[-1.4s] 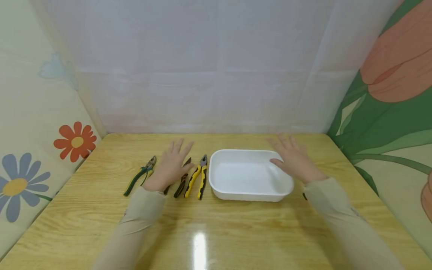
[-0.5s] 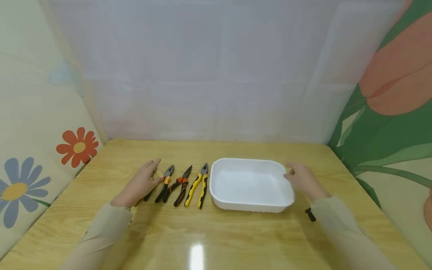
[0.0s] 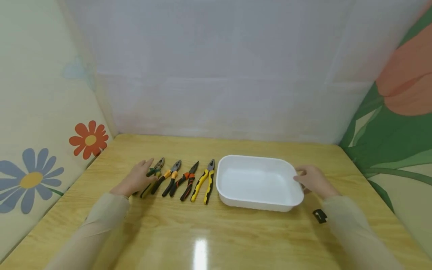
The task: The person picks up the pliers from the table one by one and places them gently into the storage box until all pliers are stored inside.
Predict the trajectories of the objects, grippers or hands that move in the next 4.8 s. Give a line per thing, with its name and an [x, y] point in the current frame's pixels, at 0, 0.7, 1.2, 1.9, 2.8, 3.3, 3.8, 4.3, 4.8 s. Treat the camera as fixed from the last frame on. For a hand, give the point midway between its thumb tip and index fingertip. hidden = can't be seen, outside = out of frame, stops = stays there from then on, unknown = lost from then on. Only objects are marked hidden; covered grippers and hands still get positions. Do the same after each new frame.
green and yellow handled pliers: [155, 172] [154, 172] [157, 173] [153, 170] [155, 159] [157, 156] [166, 158] [179, 156] [192, 156]
left hand: [157, 171] [154, 177] [155, 178] [155, 170] [163, 161] [166, 160] [172, 162] [185, 161] [195, 163]

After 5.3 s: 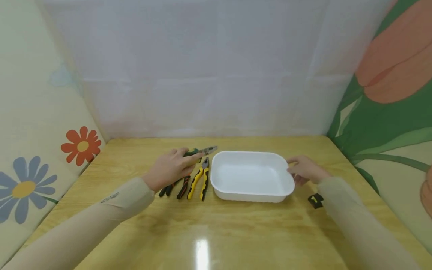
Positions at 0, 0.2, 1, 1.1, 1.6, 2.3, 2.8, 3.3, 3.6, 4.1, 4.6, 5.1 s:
green and yellow handled pliers: [196, 153] [200, 152] [214, 155] [216, 155] [226, 157] [241, 161] [251, 166] [256, 171] [258, 174] [259, 178] [258, 181] [256, 181]
left hand: [202, 161] [206, 161] [221, 163] [223, 164] [233, 165] [249, 169] [258, 172] [263, 178] [264, 180] [265, 184] [265, 188] [256, 175]

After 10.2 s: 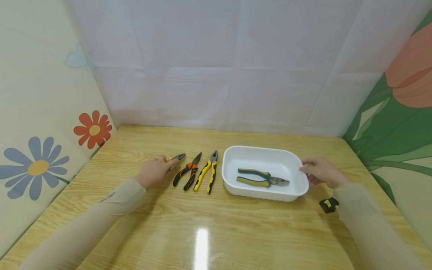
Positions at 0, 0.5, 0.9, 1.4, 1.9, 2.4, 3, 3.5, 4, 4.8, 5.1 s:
black and orange handled pliers: [170, 161] [172, 156] [176, 153] [185, 153] [198, 153] [211, 152] [223, 151] [232, 150] [240, 150] [252, 151] [255, 152]
left hand: [177, 167] [179, 163] [183, 161] [192, 161] [204, 162] [217, 161] [228, 159] [237, 157] [245, 156] [257, 158] [260, 159]

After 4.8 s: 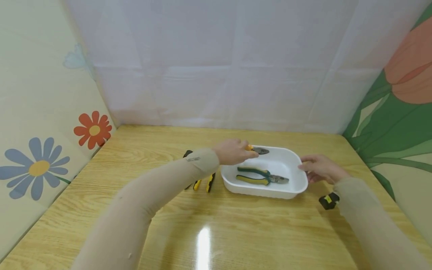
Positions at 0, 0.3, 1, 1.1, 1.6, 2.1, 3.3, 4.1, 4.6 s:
black and orange handled pliers: [250, 149] [253, 150] [257, 154] [258, 154] [262, 160] [263, 162] [258, 163] stops
left hand: [256, 156] [259, 157] [262, 161] [264, 163] [268, 172] [266, 172] [260, 160] [245, 152] [238, 150]

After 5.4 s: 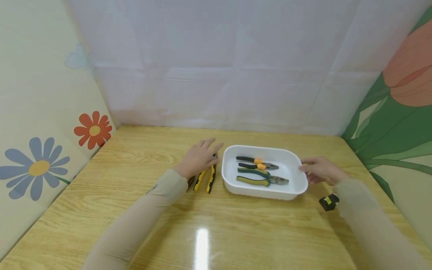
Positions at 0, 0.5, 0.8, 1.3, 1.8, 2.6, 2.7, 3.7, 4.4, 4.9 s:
black and red needle-nose pliers: [191, 181] [191, 181] [191, 181] [191, 181] [191, 181] [193, 165] [192, 165] [192, 162] [187, 160] [186, 158]
left hand: [224, 152] [215, 154] [210, 155] [203, 160] [198, 166] [198, 171] [198, 173] [200, 172] [197, 168] [195, 167]

